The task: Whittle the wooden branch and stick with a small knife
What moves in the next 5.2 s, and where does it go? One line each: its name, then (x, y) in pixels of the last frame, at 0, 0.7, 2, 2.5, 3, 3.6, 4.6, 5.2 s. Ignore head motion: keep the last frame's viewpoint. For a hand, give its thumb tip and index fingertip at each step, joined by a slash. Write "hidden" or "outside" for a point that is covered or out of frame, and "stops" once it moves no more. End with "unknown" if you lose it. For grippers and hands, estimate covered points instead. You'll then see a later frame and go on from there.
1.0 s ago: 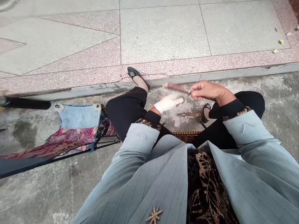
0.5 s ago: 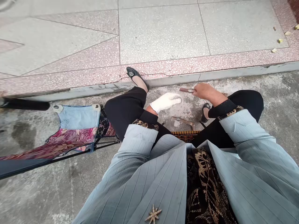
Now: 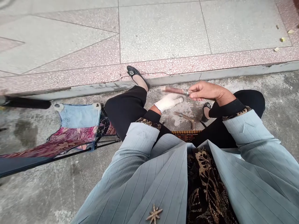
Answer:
straight reddish-brown stick with metal band: (188, 93) (201, 96) (195, 111) (203, 93) (192, 101) (193, 90) (198, 93) (196, 81)
crooked brown branch with metal band: (180, 117) (182, 116) (173, 118) (175, 117) (175, 116) (175, 116) (169, 119) (169, 118)
right hand: (188, 99)/(193, 100) (193, 99)/(196, 98) (196, 112)/(196, 113) (196, 96)/(196, 96) (193, 105)/(189, 106) (189, 90)/(193, 94) (190, 93)/(192, 94) (192, 82)/(194, 85)

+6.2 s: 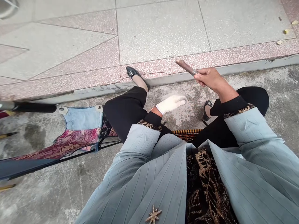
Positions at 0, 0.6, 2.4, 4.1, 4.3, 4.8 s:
straight reddish-brown stick with metal band: (196, 75) (191, 92) (189, 102) (192, 107) (189, 77) (199, 87)
crooked brown branch with metal band: (173, 109) (173, 107) hidden hidden hidden (188, 116)
left hand: (185, 102)/(184, 105) (180, 93)/(181, 97) (181, 97)/(180, 100) unknown
right hand: (191, 77)/(194, 80) (190, 96)/(188, 97) (188, 106)/(187, 107) (189, 112)/(190, 111) (185, 79)/(187, 81) (187, 93)/(186, 92)

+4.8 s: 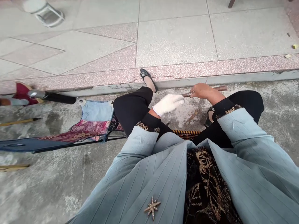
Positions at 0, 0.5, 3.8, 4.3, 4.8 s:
straight reddish-brown stick with metal band: (203, 91) (192, 72) (191, 90) (190, 89) (185, 81)
crooked brown branch with metal band: (191, 117) (191, 119) hidden (177, 103) (181, 105)
right hand: (191, 97)/(191, 95) (187, 74)/(189, 78) (186, 96)/(188, 97) (188, 90)/(190, 93) (180, 85)/(186, 88)

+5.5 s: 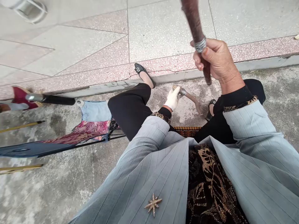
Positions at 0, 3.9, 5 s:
straight reddish-brown stick with metal band: (199, 42) (188, 80) (189, 80)
crooked brown branch with metal band: (189, 96) (181, 94) (189, 90)
left hand: (181, 85)/(180, 86) (168, 71)/(170, 75) (185, 88)/(186, 83)
right hand: (197, 49)/(188, 51) (180, 85)/(186, 85) (186, 86)/(190, 84)

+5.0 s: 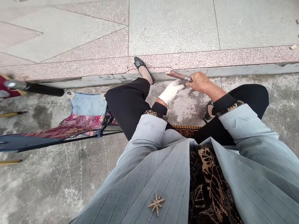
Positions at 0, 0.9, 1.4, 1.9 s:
straight reddish-brown stick with metal band: (191, 79) (221, 55) (187, 88) hidden
crooked brown branch with metal band: (189, 89) (184, 94) (183, 92) (183, 90)
left hand: (186, 87)/(187, 82) (191, 99)/(193, 90) unknown
right hand: (187, 85)/(191, 83) (206, 49)/(211, 57) (181, 91)/(184, 88) unknown

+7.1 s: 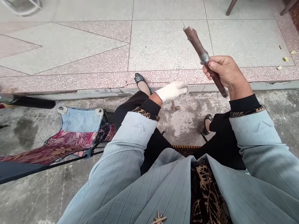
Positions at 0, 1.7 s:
straight reddish-brown stick with metal band: (206, 60) (197, 84)
right hand: (204, 61)/(206, 70) (198, 90)/(198, 91)

